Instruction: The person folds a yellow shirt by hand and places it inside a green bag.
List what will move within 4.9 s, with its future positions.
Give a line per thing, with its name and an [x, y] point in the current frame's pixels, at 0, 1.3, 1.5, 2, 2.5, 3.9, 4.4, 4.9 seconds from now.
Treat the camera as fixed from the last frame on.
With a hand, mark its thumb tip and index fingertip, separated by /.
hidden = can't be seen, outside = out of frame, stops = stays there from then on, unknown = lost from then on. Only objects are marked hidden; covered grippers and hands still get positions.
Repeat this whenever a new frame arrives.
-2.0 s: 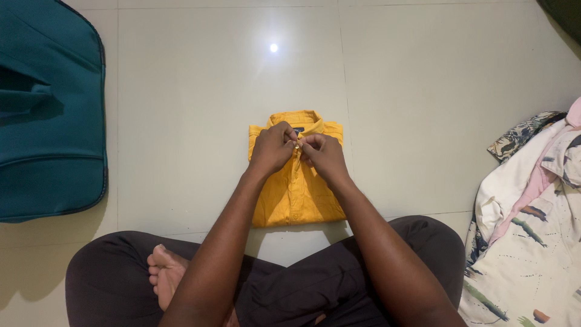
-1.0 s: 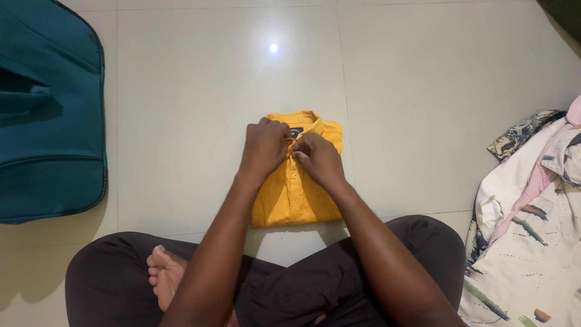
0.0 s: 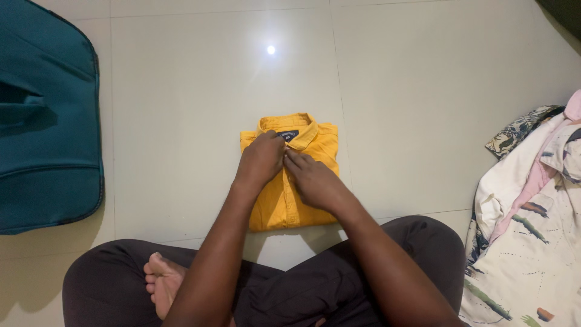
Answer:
left hand: [283, 150]/[279, 151] [265, 130]/[258, 123] [262, 133]/[254, 125] [251, 131]/[242, 124] [248, 138]/[241, 130] [277, 160]/[270, 156] [274, 173]/[262, 165] [266, 202]/[259, 187]
right hand: [297, 180]/[285, 154] [308, 134]/[320, 116] [310, 137]/[317, 113] [316, 130]/[324, 118] [323, 129]/[325, 126] [281, 166]/[294, 164] [281, 178]/[291, 175] [287, 215]/[297, 194]

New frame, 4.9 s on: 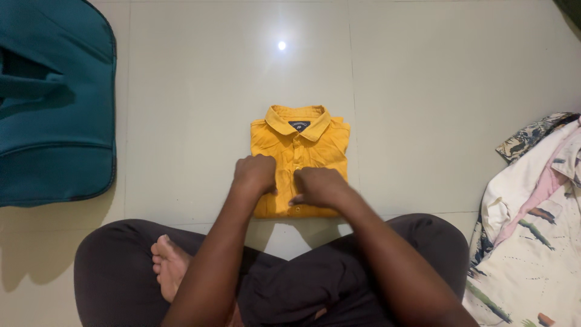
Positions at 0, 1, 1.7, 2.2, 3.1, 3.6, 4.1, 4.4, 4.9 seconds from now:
yellow collared shirt: [300, 165] [302, 163] [299, 171] [297, 168] [300, 171] [303, 178] [306, 196] stops
left hand: [273, 193]/[267, 178] [260, 212]/[253, 208] [250, 203]/[251, 190] [285, 215]/[277, 200] [264, 176]/[241, 164] [309, 220]/[313, 185] [301, 202]/[296, 173] [273, 175]/[254, 158] [277, 180]/[252, 161]
right hand: [293, 206]/[304, 187] [345, 208]/[354, 203] [347, 173]/[358, 175] [294, 174]/[303, 173] [350, 141]/[357, 142] [313, 143]/[327, 116] [323, 141]/[332, 135] [306, 163]/[318, 133] [300, 158]/[304, 146]

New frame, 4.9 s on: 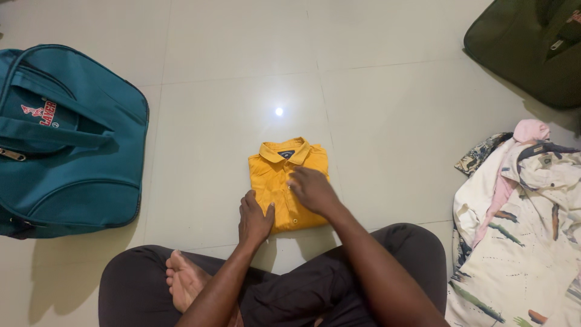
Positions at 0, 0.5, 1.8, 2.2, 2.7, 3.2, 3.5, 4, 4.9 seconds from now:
teal green travel bag: [68, 142] [68, 142] [199, 161] [216, 167] [223, 163] [230, 169] [231, 165] [217, 160] [220, 160]
left hand: [273, 205]/[253, 191] [236, 184]/[219, 172] [236, 214]/[229, 197] [247, 215]/[242, 215] [126, 180]/[127, 165] [116, 174]/[119, 155] [113, 174]/[118, 149] [113, 169]/[113, 150] [110, 170]/[109, 149]
right hand: [289, 182]/[292, 175] [309, 176]/[312, 175] [312, 180]/[308, 167] [268, 200]/[253, 190] [260, 198]/[252, 193] [269, 209]/[260, 205] [262, 208]/[250, 198] [190, 140]/[179, 130] [218, 190]/[206, 185]

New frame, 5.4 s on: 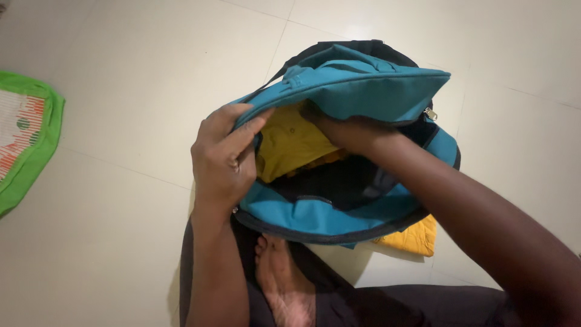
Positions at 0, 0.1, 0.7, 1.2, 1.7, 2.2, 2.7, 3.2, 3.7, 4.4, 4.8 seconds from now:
yellow collared shirt: [412, 239] [412, 239] [412, 239] [412, 239] [412, 239] [412, 239] [404, 192] [434, 204] [446, 212] [442, 215] outside
teal green travel bag: [334, 147] [335, 146] [336, 137] [300, 115] [291, 98] [285, 114] [279, 108] [279, 108] [279, 108] [279, 108] [286, 127]
left hand: [249, 131]/[268, 107] [250, 132]/[267, 109] [241, 131]/[255, 108] [259, 190]/[272, 175] [235, 123]/[229, 135] [254, 143]/[244, 156] [396, 227]/[387, 224] [377, 223]/[356, 197] [405, 242]/[411, 231] [376, 180]/[377, 173] [287, 134]/[262, 124]
right hand: [303, 106]/[301, 82] [333, 162]/[325, 149] [380, 220]/[348, 207] [368, 75]/[352, 68] [377, 62]/[356, 73] [425, 141]/[429, 126] [411, 192]/[415, 197] [426, 199]/[452, 188] [411, 200]/[417, 198] [419, 209]/[426, 196] [506, 212]/[510, 198]

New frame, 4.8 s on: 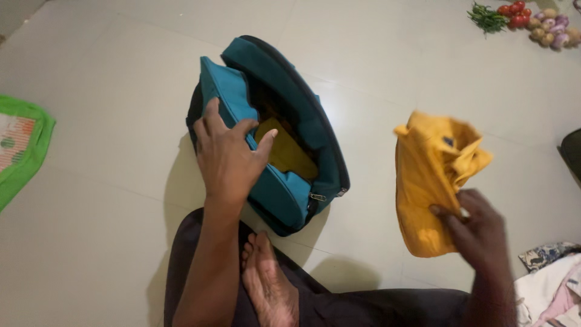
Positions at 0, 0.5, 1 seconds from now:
yellow collared shirt: [436, 183] [269, 127] [263, 125]
left hand: [271, 133]/[253, 125] [230, 148]/[230, 140] [233, 146]/[236, 137]
right hand: [436, 208]/[440, 200] [283, 136]/[293, 128] [273, 132]/[276, 121]

